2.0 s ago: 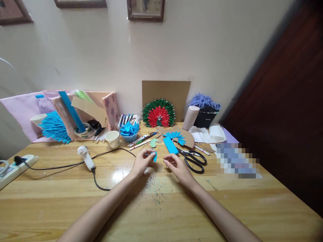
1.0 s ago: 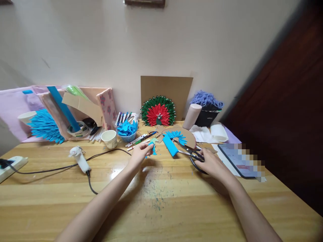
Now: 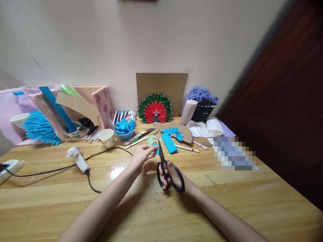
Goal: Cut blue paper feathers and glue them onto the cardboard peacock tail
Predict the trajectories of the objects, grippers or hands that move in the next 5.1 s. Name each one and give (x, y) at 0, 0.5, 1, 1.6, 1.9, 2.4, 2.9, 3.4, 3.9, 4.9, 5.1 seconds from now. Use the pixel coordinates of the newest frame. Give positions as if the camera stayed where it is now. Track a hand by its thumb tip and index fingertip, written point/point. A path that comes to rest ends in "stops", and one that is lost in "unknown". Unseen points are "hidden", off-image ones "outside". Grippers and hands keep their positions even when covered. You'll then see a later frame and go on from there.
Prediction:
black scissors: (168, 170) (168, 170) (167, 171) (168, 173) (167, 172) (166, 172) (168, 172) (167, 171) (171, 167) (178, 160) (174, 161)
blue paper feather: (157, 149) (157, 148) (157, 148) (156, 148) (157, 149) (157, 148) (157, 149) (158, 149) (156, 150) (163, 154) (160, 150)
left hand: (160, 146)/(157, 149) (160, 146)/(157, 149) (160, 147)/(156, 149) (160, 147)/(156, 149) (160, 146)/(157, 149) (160, 146)/(156, 150) (160, 145)/(158, 150) (161, 146)/(158, 152) (160, 145)/(158, 150) (167, 155)/(162, 160) (165, 152)/(161, 155)
right hand: (170, 162)/(161, 174) (169, 163)/(162, 175) (167, 165)/(162, 175) (170, 165)/(161, 175) (168, 165)/(161, 175) (167, 166)/(161, 175) (171, 165)/(161, 175) (169, 165)/(162, 174) (175, 158)/(165, 169) (168, 155)/(168, 160) (172, 151)/(165, 162)

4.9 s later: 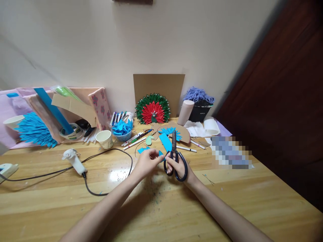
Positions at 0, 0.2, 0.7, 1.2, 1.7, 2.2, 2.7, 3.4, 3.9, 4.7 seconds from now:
black scissors: (175, 159) (172, 161) (167, 171) (168, 173) (167, 172) (186, 151) (192, 157) (191, 157) (194, 158) (194, 158)
blue paper feather: (161, 154) (157, 150) (151, 145) (151, 147) (149, 146) (150, 149) (153, 163) stops
left hand: (165, 155)/(160, 160) (162, 152)/(158, 155) (157, 145)/(151, 150) (155, 145)/(150, 152) (155, 146)/(148, 153) (155, 148)/(151, 151) (152, 161)/(153, 164) (139, 150)/(139, 151) (141, 150)/(140, 150) (143, 143)/(145, 143)
right hand: (165, 155)/(166, 160) (169, 151)/(162, 162) (168, 162)/(161, 176) (167, 165)/(163, 178) (164, 167)/(164, 177) (179, 150)/(185, 153) (191, 158)/(196, 159) (189, 158)/(195, 160) (175, 155)/(173, 153) (164, 158)/(162, 156)

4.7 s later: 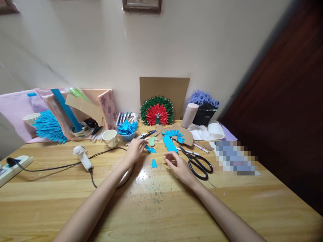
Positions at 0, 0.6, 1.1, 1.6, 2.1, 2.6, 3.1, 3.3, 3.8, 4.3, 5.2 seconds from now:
blue paper feather: (147, 148) (143, 146) (142, 146) (146, 143) (167, 162) (168, 163) (168, 161) (169, 161) (169, 161) (168, 161) (169, 157)
left hand: (147, 144)/(149, 143) (141, 145)/(141, 145) (139, 146)/(142, 141) (145, 142)/(147, 142) (167, 159)/(166, 155) (169, 159)/(168, 162) (168, 157)/(168, 160) stops
right hand: (166, 159)/(165, 157) (167, 160)/(165, 157) (166, 160)/(165, 159) (168, 158)/(166, 158) (169, 159)/(167, 160) (171, 160)/(167, 160) (171, 160)/(167, 159) (171, 160)/(168, 159) (172, 160)/(168, 159) (171, 159)/(168, 159) (171, 161)/(170, 161)

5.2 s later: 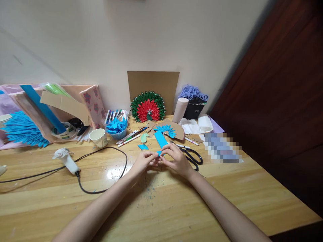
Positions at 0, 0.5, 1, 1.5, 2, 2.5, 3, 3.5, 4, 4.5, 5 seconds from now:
left hand: (159, 153)/(161, 157) (161, 155)/(161, 159) (160, 153)/(159, 158) (160, 155)/(157, 158) (160, 158)/(157, 161) (160, 158)/(158, 162) (163, 159)/(160, 159) (162, 158)/(158, 159) (161, 157)/(157, 158) (161, 157)/(158, 159) (158, 157)/(160, 156)

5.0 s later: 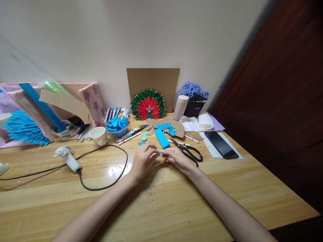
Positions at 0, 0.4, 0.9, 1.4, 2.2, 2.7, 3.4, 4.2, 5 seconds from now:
left hand: (158, 155)/(160, 154) (159, 154)/(159, 154) (148, 147)/(151, 144) (128, 139)/(131, 133) (161, 154)/(163, 159) (158, 155)/(159, 159) (157, 155)/(158, 158) (156, 154)/(155, 157) (156, 155)/(158, 154)
right hand: (162, 151)/(163, 156) (162, 153)/(160, 152) (165, 149)/(164, 150) (166, 147)/(165, 149) (162, 154)/(161, 154) (161, 157)/(159, 157) (162, 154)/(161, 155) (161, 155)/(158, 152) (161, 154)/(158, 154)

